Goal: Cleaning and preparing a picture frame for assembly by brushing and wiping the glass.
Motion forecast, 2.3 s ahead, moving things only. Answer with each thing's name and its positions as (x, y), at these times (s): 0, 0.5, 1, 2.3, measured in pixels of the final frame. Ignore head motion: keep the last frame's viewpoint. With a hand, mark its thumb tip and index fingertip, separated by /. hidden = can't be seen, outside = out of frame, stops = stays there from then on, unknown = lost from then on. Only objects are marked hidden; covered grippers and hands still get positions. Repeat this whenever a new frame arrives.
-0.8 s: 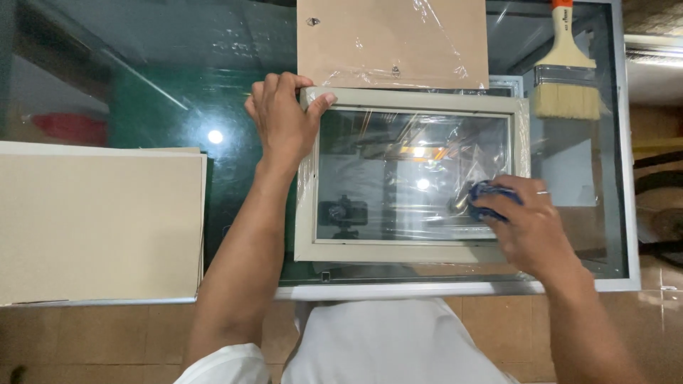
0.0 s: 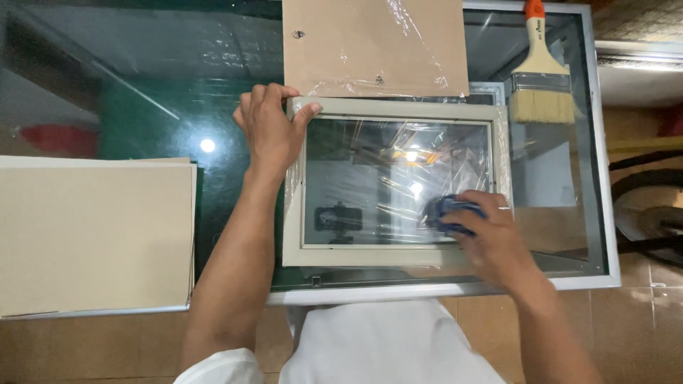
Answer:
blue wiping cloth: (455, 214) (458, 182) (470, 207) (441, 138)
right hand: (453, 234)/(441, 223) (452, 189)/(454, 167) (456, 215)/(464, 195) (427, 147)/(437, 130)

